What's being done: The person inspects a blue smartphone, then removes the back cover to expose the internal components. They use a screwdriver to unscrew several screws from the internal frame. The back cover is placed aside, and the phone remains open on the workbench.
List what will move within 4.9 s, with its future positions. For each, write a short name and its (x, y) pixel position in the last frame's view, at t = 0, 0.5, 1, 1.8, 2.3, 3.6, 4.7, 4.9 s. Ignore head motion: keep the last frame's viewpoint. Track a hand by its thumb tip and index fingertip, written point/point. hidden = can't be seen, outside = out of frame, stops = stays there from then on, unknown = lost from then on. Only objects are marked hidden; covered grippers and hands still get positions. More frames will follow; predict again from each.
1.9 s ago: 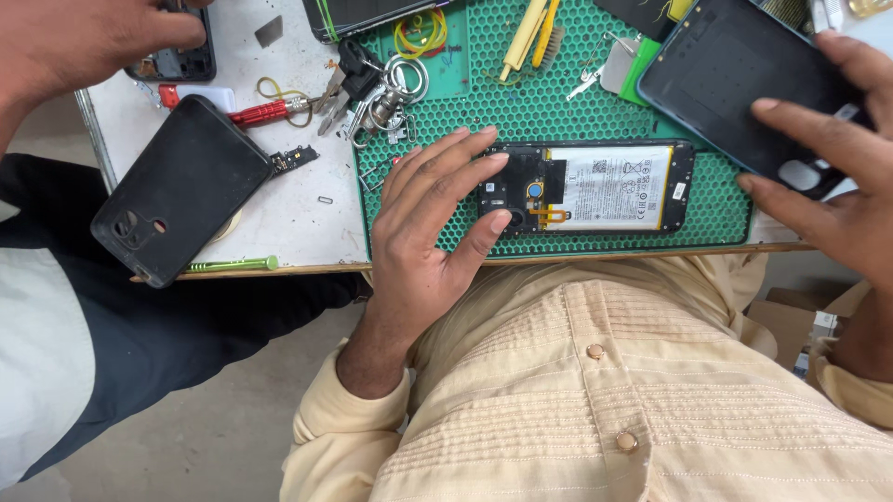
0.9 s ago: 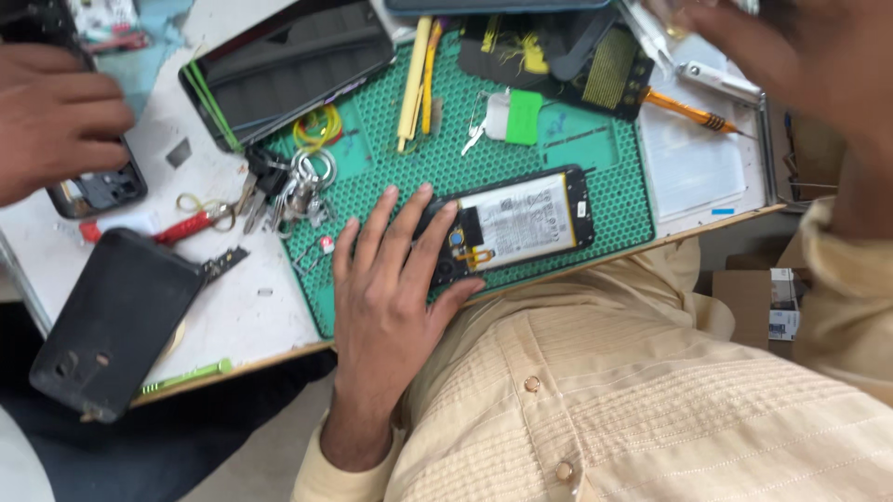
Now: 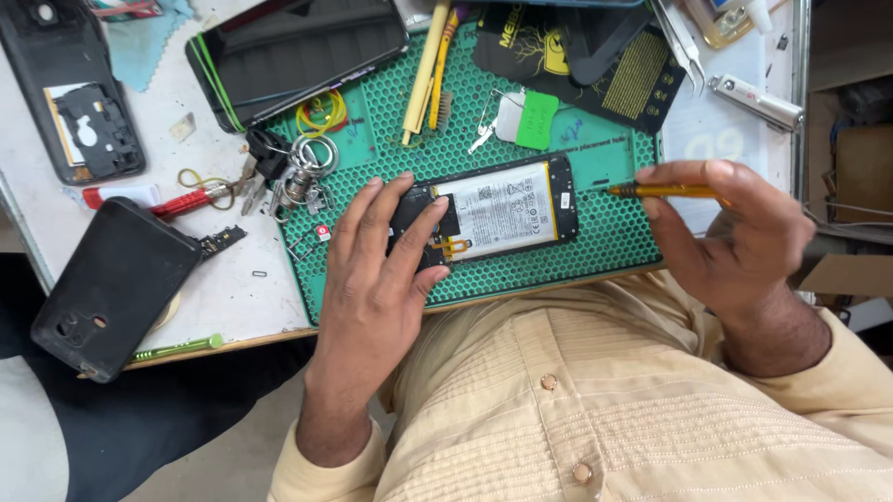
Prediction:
orange precision screwdriver: (667, 190) (673, 187) (646, 200) (623, 241) (605, 256) (615, 270) (620, 269) (610, 284)
left hand: (446, 271)/(440, 203) (510, 270)/(506, 197) (512, 275)/(511, 210) (502, 292)/(520, 253) (488, 303)/(514, 270) (494, 297)/(509, 262) (487, 308)/(499, 280) (491, 305)/(502, 278)
right hand: (641, 192)/(714, 140) (614, 212)/(720, 149) (597, 234)/(682, 178) (559, 284)/(644, 270) (560, 282)/(600, 285) (555, 283)/(603, 294) (573, 291)/(642, 310) (564, 293)/(608, 315)

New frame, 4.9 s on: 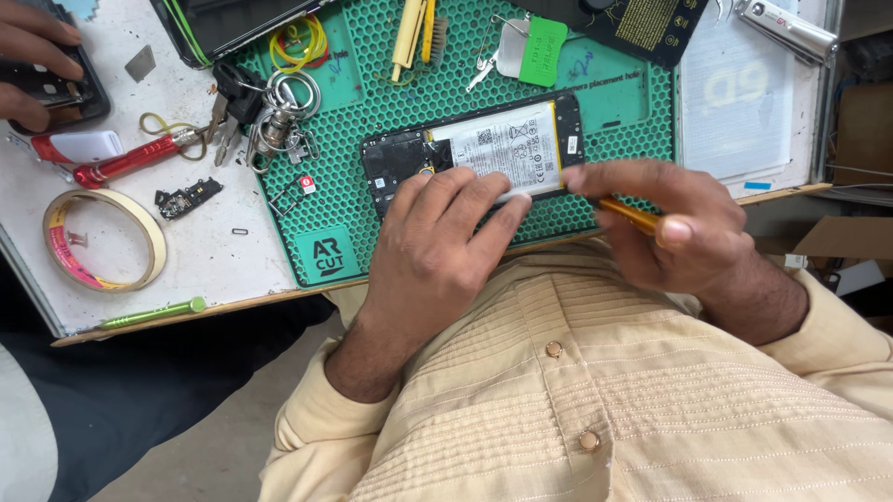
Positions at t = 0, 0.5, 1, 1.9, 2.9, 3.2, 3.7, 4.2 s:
opened smartphone with exposed battery: (473, 155) (473, 155) (473, 155) (473, 155) (473, 155) (473, 155) (476, 165) (453, 174)
orange precision screwdriver: (629, 213) (607, 207) (599, 220) (640, 195) (809, 129) (828, 122) (828, 118) (804, 111)
left hand: (505, 226)/(518, 193) (552, 213)/(537, 190) (558, 205)/(546, 187) (569, 200)/(556, 199) (637, 128)/(621, 126) (643, 108)/(629, 104) (590, 222)/(568, 108) (538, 223)/(513, 121)
right hand: (589, 206)/(661, 200) (573, 216)/(642, 197) (571, 225)/(643, 222) (608, 206)/(695, 172) (739, 159)/outside (750, 154)/outside (749, 148)/outside (735, 147)/outside

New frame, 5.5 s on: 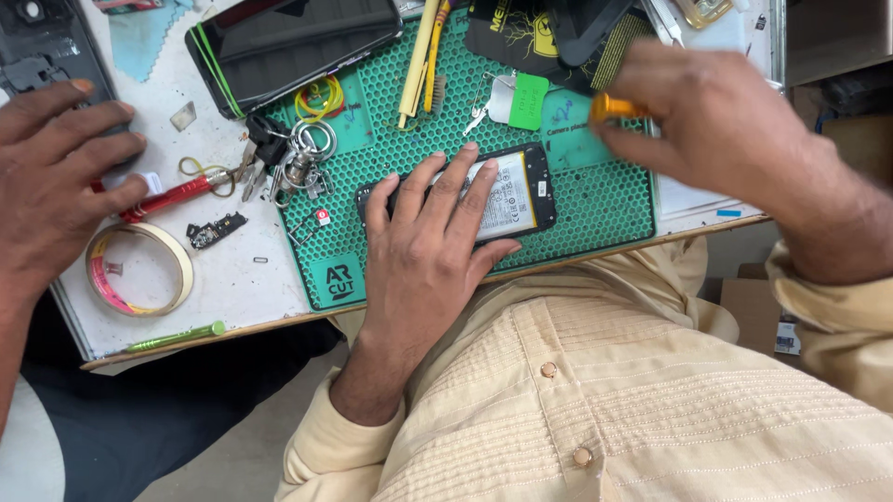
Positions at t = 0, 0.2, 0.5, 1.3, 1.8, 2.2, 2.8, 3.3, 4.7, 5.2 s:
opened smartphone with exposed battery: (458, 202) (458, 202) (458, 202) (458, 202) (458, 202) (458, 202) (458, 202) (459, 200) (551, 192) (541, 192)
orange precision screwdriver: (618, 107) (573, 87) (648, 36) (646, 151) (612, 178) (612, 180) (611, 180) (616, 174) (553, 216) (518, 280)
left hand: (516, 250)/(488, 168) (510, 258)/(481, 176) (502, 255)/(473, 172) (494, 237)/(527, 209) (497, 235)/(521, 206) (506, 244)/(507, 205) (500, 245)/(500, 207) (417, 267)/(378, 184) (462, 269)/(442, 200) (456, 264)/(446, 211)
right hand: (598, 138)/(607, 109) (578, 102)/(570, 70) (620, 70)/(617, 32) (619, 172)/(698, 123) (589, 198)/(657, 139) (588, 198)/(665, 144) (587, 202)/(665, 145) (589, 195)/(668, 133) (539, 234)/(595, 179) (504, 261)/(514, 276)

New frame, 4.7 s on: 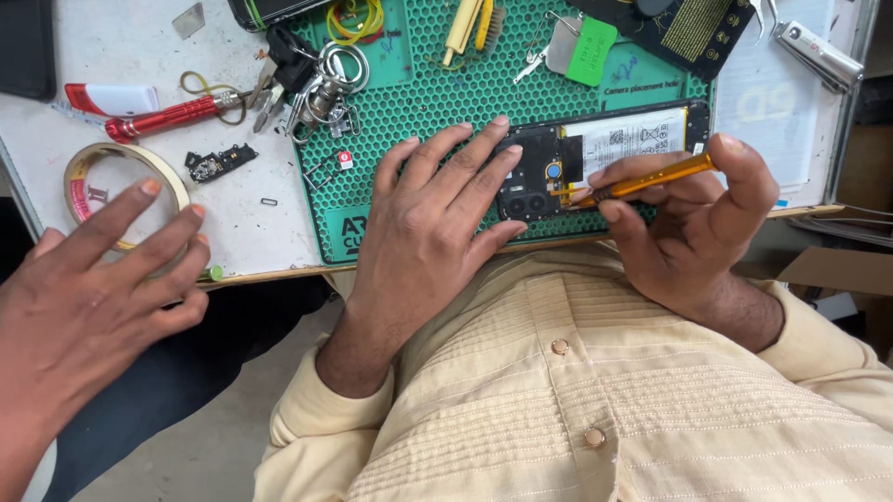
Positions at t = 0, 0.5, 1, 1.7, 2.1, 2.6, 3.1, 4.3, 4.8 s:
orange precision screwdriver: (642, 183) (601, 250) (588, 221) (587, 234) (600, 242) (609, 235) (607, 224) (784, 169) (768, 155)
left hand: (520, 233)/(512, 152) (515, 228)/(514, 166) (500, 236)/(513, 207) (522, 225)/(527, 202) (534, 222)/(531, 198) (540, 223)/(540, 199) (547, 212)/(545, 187) (623, 82)/(622, 87) (575, 236)/(563, 123)
right hand: (612, 203)/(717, 142) (571, 229)/(621, 245) (563, 224)/(613, 224) (561, 241)/(616, 254) (565, 230)/(625, 241) (572, 229)/(651, 237) (571, 223)/(662, 224) (709, 178)/outside (698, 176)/outside

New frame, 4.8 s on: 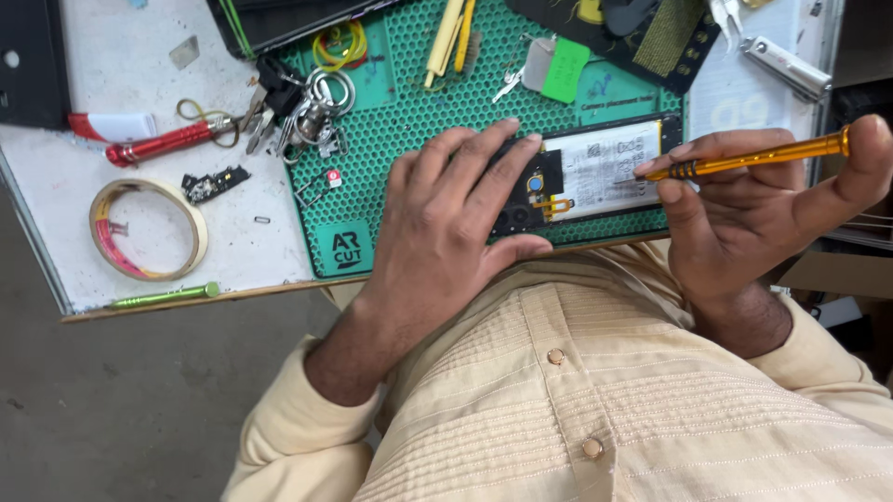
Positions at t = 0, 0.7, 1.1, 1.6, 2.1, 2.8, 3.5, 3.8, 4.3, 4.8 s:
opened smartphone with exposed battery: (579, 174) (527, 190) (507, 195) (508, 194) (507, 175) stops
orange precision screwdriver: (735, 162) (766, 138) (723, 49) (706, 61) (745, 92) (697, 141) (693, 141) (709, 150) (703, 170) (645, 211)
left hand: (549, 247)/(530, 135) (463, 251)/(464, 173) (447, 253)/(450, 177) (490, 254)/(477, 161) (525, 228)/(514, 147) (569, 209)/(573, 171) (569, 211)/(590, 179) (570, 215)/(588, 183) (578, 223)/(585, 177) (578, 222)/(580, 178)
right hand: (672, 183)/(857, 153) (690, 156)/(869, 94) (671, 100)/(820, 17) (665, 110)/(799, 32) (684, 124)/(875, 39) (653, 169)/(780, 95) (652, 170)/(770, 97) (657, 175)/(791, 108) (654, 184)/(788, 139) (622, 208)/(669, 197)

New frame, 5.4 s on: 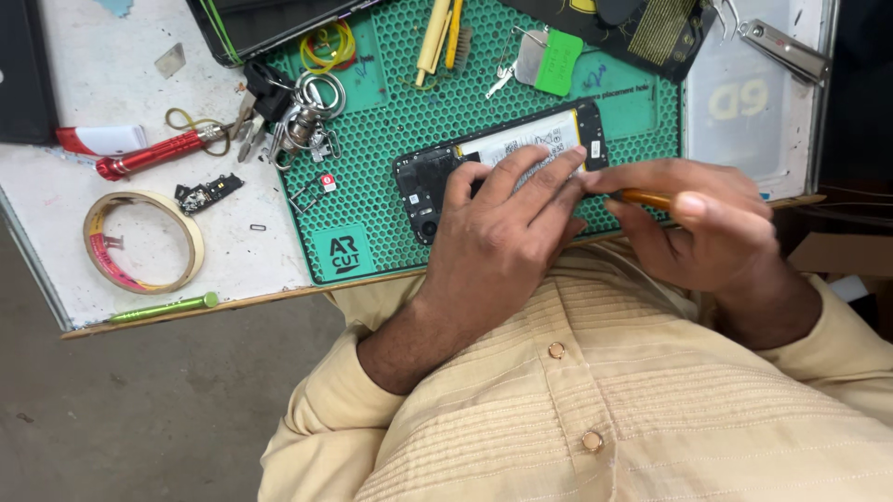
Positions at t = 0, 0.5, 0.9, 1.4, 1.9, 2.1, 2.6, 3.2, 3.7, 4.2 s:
opened smartphone with exposed battery: (500, 172) (500, 172) (500, 172) (500, 172) (532, 175) (568, 171) (549, 167) stops
orange precision screwdriver: (642, 199) (648, 190) (661, 181) (659, 182) (724, 141) (616, 160) (557, 204) (535, 251) (532, 244) (532, 260)
left hand: (576, 222)/(574, 179) (579, 217)/(576, 172) (581, 218)/(574, 175) (503, 227)/(477, 170) (490, 251)/(456, 159) (509, 250)/(488, 166) (483, 246)/(467, 180) stops
right hand: (604, 203)/(684, 178) (610, 193)/(700, 158) (607, 195)/(714, 159) (615, 193)/(722, 162) (650, 172)/(815, 115) (590, 186)/(707, 116) (530, 226)/(592, 172) (505, 253)/(545, 252) (514, 249)/(539, 255) (529, 253)/(501, 234)

